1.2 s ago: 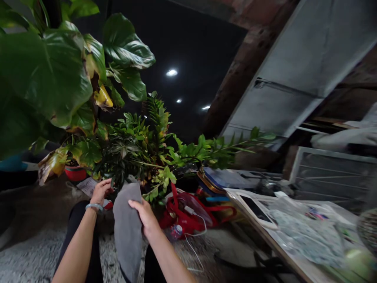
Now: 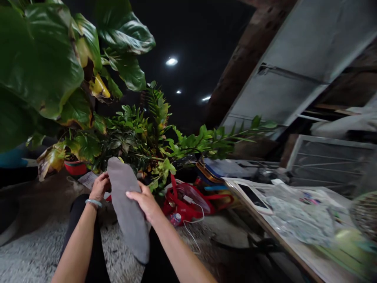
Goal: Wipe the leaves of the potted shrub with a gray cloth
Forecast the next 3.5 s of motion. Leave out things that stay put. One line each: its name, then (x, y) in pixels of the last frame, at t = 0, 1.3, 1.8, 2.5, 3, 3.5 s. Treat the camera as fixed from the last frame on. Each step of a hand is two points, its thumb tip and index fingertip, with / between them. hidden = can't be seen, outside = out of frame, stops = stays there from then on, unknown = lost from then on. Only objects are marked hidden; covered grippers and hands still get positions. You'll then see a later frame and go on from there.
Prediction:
gray cloth: (129, 208) (137, 166) (119, 189) (140, 230) (152, 231) (142, 194)
left hand: (113, 179)/(113, 173) (117, 180)/(118, 174) (100, 179)/(100, 177) (136, 207)/(134, 199) (162, 218)/(150, 203) (147, 180)/(133, 169)
right hand: (127, 194)/(126, 185) (139, 160)/(141, 156) (126, 191)/(125, 180) (150, 213)/(149, 203) (152, 206)/(141, 213) (168, 177)/(160, 180)

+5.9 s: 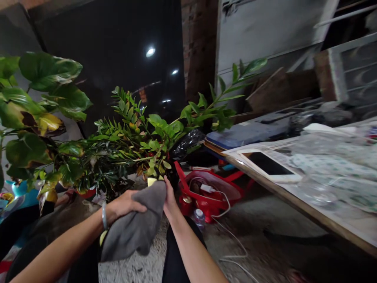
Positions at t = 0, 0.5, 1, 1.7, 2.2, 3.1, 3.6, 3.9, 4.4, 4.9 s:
gray cloth: (135, 222) (137, 224) (131, 220) (125, 215) (135, 218) (134, 187) (123, 176) (114, 201) (108, 209) (99, 215)
right hand: (162, 176)/(155, 180) (157, 178)/(152, 182) (156, 178)/(154, 182) (152, 181)/(152, 182) (155, 182)/(156, 186) (151, 184)/(153, 183) (149, 180)/(150, 179) (146, 182)/(147, 179) (143, 181)/(144, 178) unknown

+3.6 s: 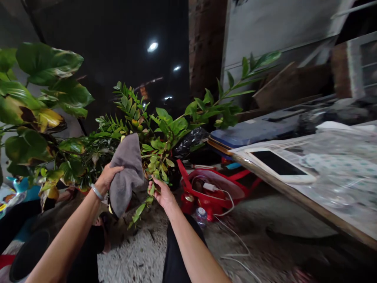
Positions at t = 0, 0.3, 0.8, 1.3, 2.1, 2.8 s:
gray cloth: (125, 175) (117, 200) (110, 208) (102, 214) (89, 172) (92, 203)
left hand: (126, 171)/(124, 165) (117, 189)/(119, 181) (112, 193)/(113, 187) (106, 196)/(107, 192) (89, 165)/(91, 162) (91, 190)/(93, 187)

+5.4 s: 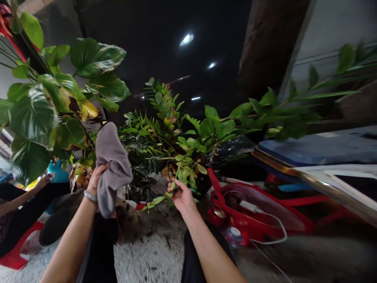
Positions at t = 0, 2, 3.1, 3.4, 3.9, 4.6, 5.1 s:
gray cloth: hidden (163, 216) (151, 199) (161, 173) (159, 177) (148, 225) (144, 209)
right hand: (174, 181)/(174, 180) (189, 183)/(187, 185) (185, 182)/(183, 183) (179, 183)/(180, 185) stops

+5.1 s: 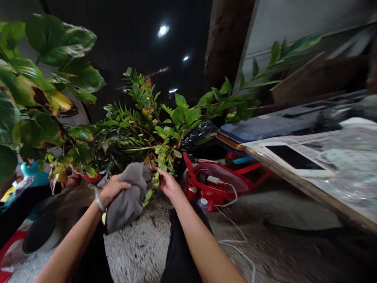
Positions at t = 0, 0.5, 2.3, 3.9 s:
gray cloth: (127, 197) (127, 190) (114, 209) (101, 212)
left hand: (132, 185)/(132, 181) (132, 179)/(131, 175) (113, 200)/(115, 191) (100, 199)/(99, 193)
right hand: (156, 169)/(157, 170) (156, 169)/(157, 169) (156, 170)/(155, 171) (138, 206)/(137, 202)

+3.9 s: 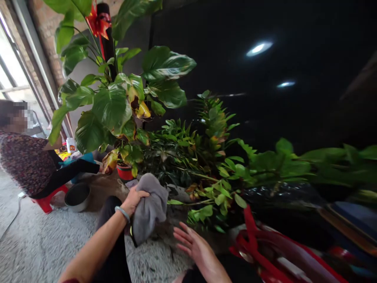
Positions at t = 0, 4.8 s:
gray cloth: (148, 207) (156, 184)
right hand: (185, 223)/(181, 219) (156, 171)/(157, 169)

